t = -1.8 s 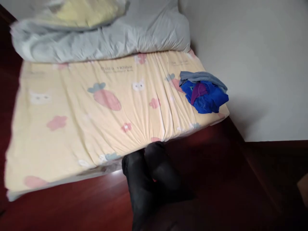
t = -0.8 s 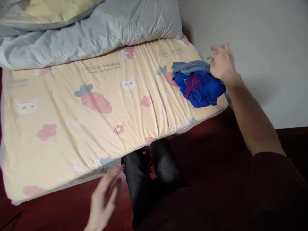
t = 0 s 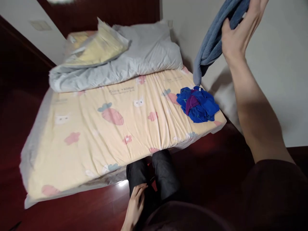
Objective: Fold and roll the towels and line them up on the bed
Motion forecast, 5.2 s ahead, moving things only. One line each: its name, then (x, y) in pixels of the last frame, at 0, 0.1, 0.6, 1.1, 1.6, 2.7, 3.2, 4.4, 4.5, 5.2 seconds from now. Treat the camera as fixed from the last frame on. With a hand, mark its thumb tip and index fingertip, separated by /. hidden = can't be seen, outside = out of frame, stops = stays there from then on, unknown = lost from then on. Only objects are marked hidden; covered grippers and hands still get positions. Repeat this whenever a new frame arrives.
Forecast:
gray-blue towel: (217, 35) (228, 11) (175, 186) (173, 196) (145, 201) (144, 208) (146, 217) (110, 230) outside (112, 216)
left hand: (144, 193)/(149, 188) (145, 193)/(150, 185) (166, 219)/(142, 192) outside/(131, 216) outside/(131, 224) outside outside outside outside outside
right hand: (207, 52)/(200, 47) (210, 45)/(201, 40) (173, 212)/(152, 206) (190, 175)/(181, 175) (149, 217)/(150, 207) outside (182, 191)/(173, 189) (214, 174)/(211, 166) (198, 180)/(197, 174) (212, 168)/(209, 162)

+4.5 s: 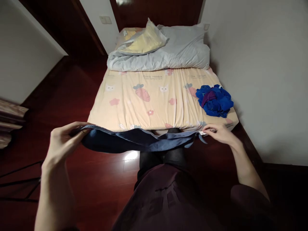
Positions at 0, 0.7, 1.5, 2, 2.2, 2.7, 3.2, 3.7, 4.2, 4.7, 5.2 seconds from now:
gray-blue towel: (142, 141) (150, 131) (144, 120) (150, 117) (149, 104) (147, 99) (153, 108) (153, 110) stops
left hand: (91, 127)/(91, 126) (80, 121)/(81, 118) (67, 115)/(68, 114) (95, 102)/(90, 107) (93, 86)/(90, 90) (109, 110)/(110, 109) (120, 124)/(123, 124) (118, 127)/(121, 127) (138, 115)/(137, 110) stops
right hand: (204, 130)/(204, 132) (216, 124)/(214, 124) (215, 113)/(222, 110) (200, 99)/(203, 97) (200, 86)/(201, 85) (188, 108)/(185, 108) (187, 119)/(186, 119) (188, 122)/(187, 123) (161, 113)/(161, 109) (179, 97)/(180, 96) unknown

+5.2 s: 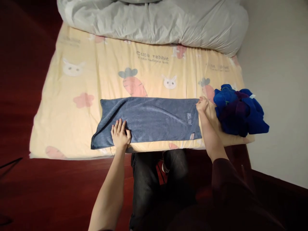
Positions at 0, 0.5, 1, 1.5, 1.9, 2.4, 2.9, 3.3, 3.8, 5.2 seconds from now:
left hand: (127, 130)/(126, 120) (127, 129)/(126, 120) (105, 99)/(103, 96) (104, 91)/(105, 89) (117, 106)/(112, 98) (115, 105)/(110, 97) (114, 107)/(108, 98) (108, 131)/(104, 120) (116, 135)/(110, 125) (155, 143)/(156, 142)

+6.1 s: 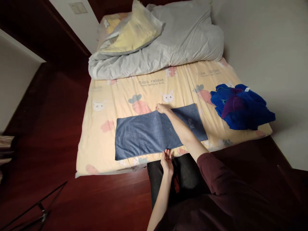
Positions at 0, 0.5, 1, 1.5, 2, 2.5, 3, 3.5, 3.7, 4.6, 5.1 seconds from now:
gray-blue towel: (160, 132) (160, 132) (158, 127) (149, 122) (158, 129) (192, 176) (170, 131) (163, 118) (165, 130) (166, 138) (165, 135)
right hand: (156, 111)/(156, 110) (156, 109)/(155, 108) (158, 100)/(157, 100) (177, 84)/(176, 79) (254, 79)/(238, 63) (300, 147)/(274, 116) (205, 95)/(207, 89) (197, 122)/(199, 118) (189, 142)/(192, 140) (192, 147)/(194, 145) (179, 120)/(182, 120)

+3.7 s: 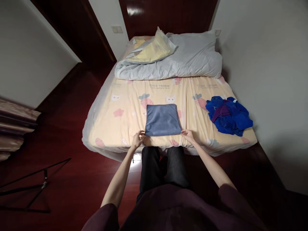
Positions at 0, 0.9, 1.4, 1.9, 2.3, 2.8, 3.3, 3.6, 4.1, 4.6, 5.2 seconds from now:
gray-blue towel: (163, 120) (163, 127) (162, 126) (162, 127) (162, 126) (162, 125) (163, 125) (163, 125) (163, 124) (163, 127) (163, 124)
left hand: (147, 135)/(145, 132) (148, 141)/(144, 139) (148, 118)/(146, 119) (148, 109)/(147, 112) (146, 108)/(146, 111) (151, 111)/(150, 108) (155, 116)/(153, 112) (156, 117)/(154, 112) (157, 138)/(156, 132) (154, 114)/(151, 110) (153, 137)/(151, 130)
right hand: (180, 133)/(182, 132) (181, 137)/(184, 137) (176, 116)/(178, 117) (173, 110)/(175, 110) (175, 108)/(175, 109) (168, 110)/(168, 107) (170, 114)/(171, 109) (168, 120)/(168, 115) (172, 133)/(171, 127) (170, 113)/(171, 109) (176, 133)/(175, 127)

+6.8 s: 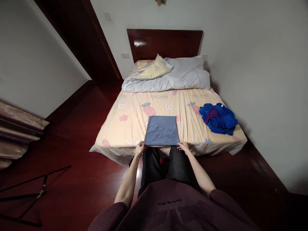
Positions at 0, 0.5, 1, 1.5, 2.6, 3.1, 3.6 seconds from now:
left hand: (146, 142)/(145, 142) (146, 142)/(146, 141) (148, 137)/(147, 137) (147, 139)/(147, 140) (147, 140)/(146, 141) (147, 140)/(146, 140) (152, 143)/(153, 138)
right hand: (177, 143)/(179, 144) (175, 144)/(176, 141) (176, 140)/(176, 138) (176, 137)/(178, 140) (178, 139)/(178, 139) (178, 139)/(178, 140) (175, 139)/(174, 136)

